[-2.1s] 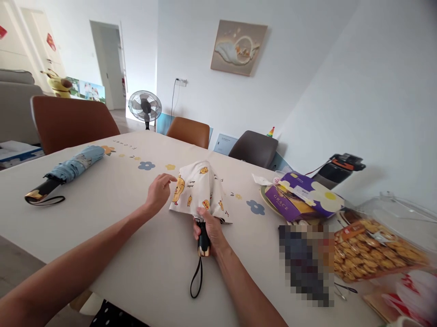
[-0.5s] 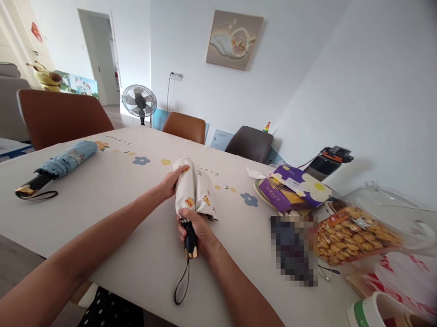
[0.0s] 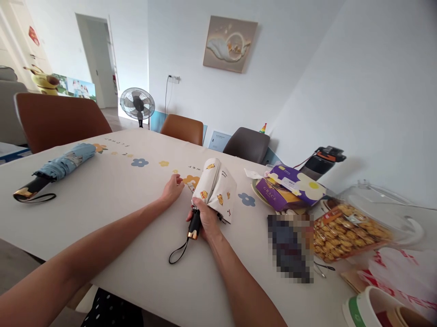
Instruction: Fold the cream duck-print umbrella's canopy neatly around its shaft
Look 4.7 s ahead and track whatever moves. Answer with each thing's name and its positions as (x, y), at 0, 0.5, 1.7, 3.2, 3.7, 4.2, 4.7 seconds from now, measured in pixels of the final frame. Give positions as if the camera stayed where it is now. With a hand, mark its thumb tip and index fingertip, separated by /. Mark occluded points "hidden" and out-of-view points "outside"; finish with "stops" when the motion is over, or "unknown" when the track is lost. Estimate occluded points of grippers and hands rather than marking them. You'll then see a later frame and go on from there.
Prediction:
left hand: (184, 184)/(182, 176) (184, 186)/(183, 177) (224, 218)/(229, 219) (175, 180)/(180, 180) (169, 183)/(176, 185) (182, 185)/(189, 184) (211, 182)/(206, 182)

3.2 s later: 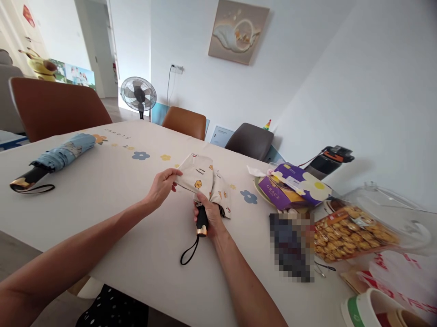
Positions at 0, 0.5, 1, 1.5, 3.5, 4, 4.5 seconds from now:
left hand: (177, 175)/(183, 175) (171, 178)/(178, 180) (184, 181)/(191, 180) (215, 178)/(209, 179) (238, 219)/(239, 214) (245, 209)/(245, 210) (220, 180)/(224, 179)

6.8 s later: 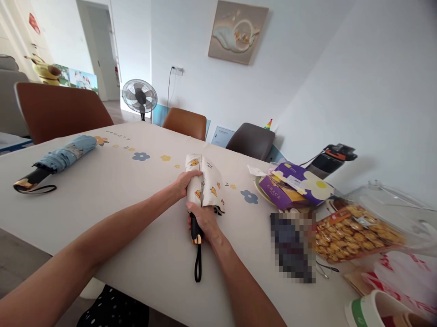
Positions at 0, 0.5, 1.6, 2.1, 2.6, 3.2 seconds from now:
right hand: (188, 203)/(191, 209) (191, 198)/(185, 198) (193, 189)/(209, 189) (198, 197)/(213, 203) (198, 195)/(200, 200) (199, 193)/(199, 197)

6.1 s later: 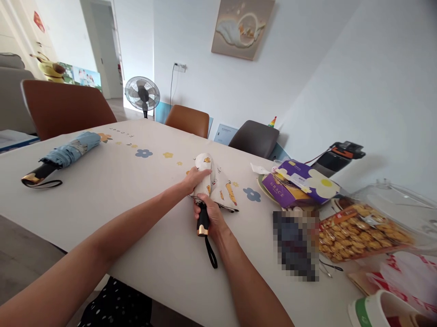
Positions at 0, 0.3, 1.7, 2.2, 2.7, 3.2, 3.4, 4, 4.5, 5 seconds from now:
right hand: (198, 193)/(198, 200) (197, 195)/(194, 201) (197, 195)/(190, 205) (203, 189)/(200, 201) (202, 190)/(197, 196) (198, 198)/(198, 199) (197, 196)/(197, 198) (196, 198)/(196, 200) (200, 194)/(201, 197) (199, 191)/(198, 196)

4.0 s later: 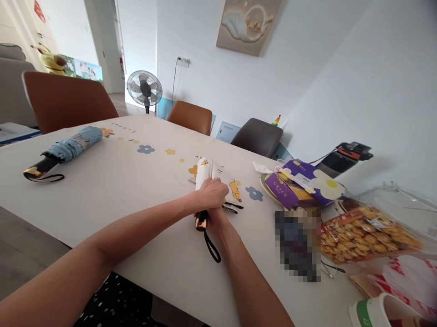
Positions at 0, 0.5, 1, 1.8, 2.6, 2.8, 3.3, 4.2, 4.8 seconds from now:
left hand: (220, 197)/(218, 201) (223, 181)/(225, 185) (207, 181)/(213, 174) (213, 179)/(213, 177) (193, 169)/(198, 164) (185, 163)/(187, 156) (183, 165)/(194, 163) (186, 182)/(193, 185) (209, 177)/(205, 169)
right hand: (198, 195)/(199, 198) (202, 192)/(204, 195) (202, 189)/(201, 194) (201, 188)/(200, 192) (199, 191)/(199, 195) (200, 190)/(201, 195) (214, 182)/(203, 195) (210, 186)/(208, 192) (203, 189)/(200, 197)

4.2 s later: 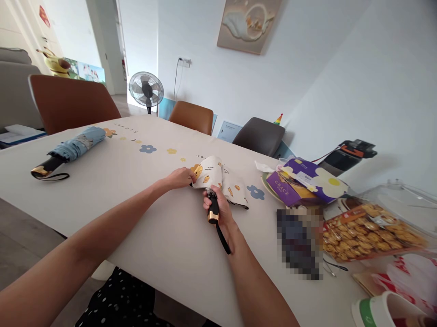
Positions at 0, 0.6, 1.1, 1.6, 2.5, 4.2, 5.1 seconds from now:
cream duck-print folding umbrella: (214, 182) (211, 181) (197, 183) (196, 183) (194, 183) (209, 188) (207, 187)
left hand: (187, 181)/(195, 184) (210, 175)/(206, 168) (200, 157)/(200, 164) unknown
right hand: (211, 184)/(210, 191) (204, 187)/(201, 195) (193, 195)/(190, 207) (192, 195)/(181, 198) (189, 197)/(188, 205) (199, 189)/(199, 194) unknown

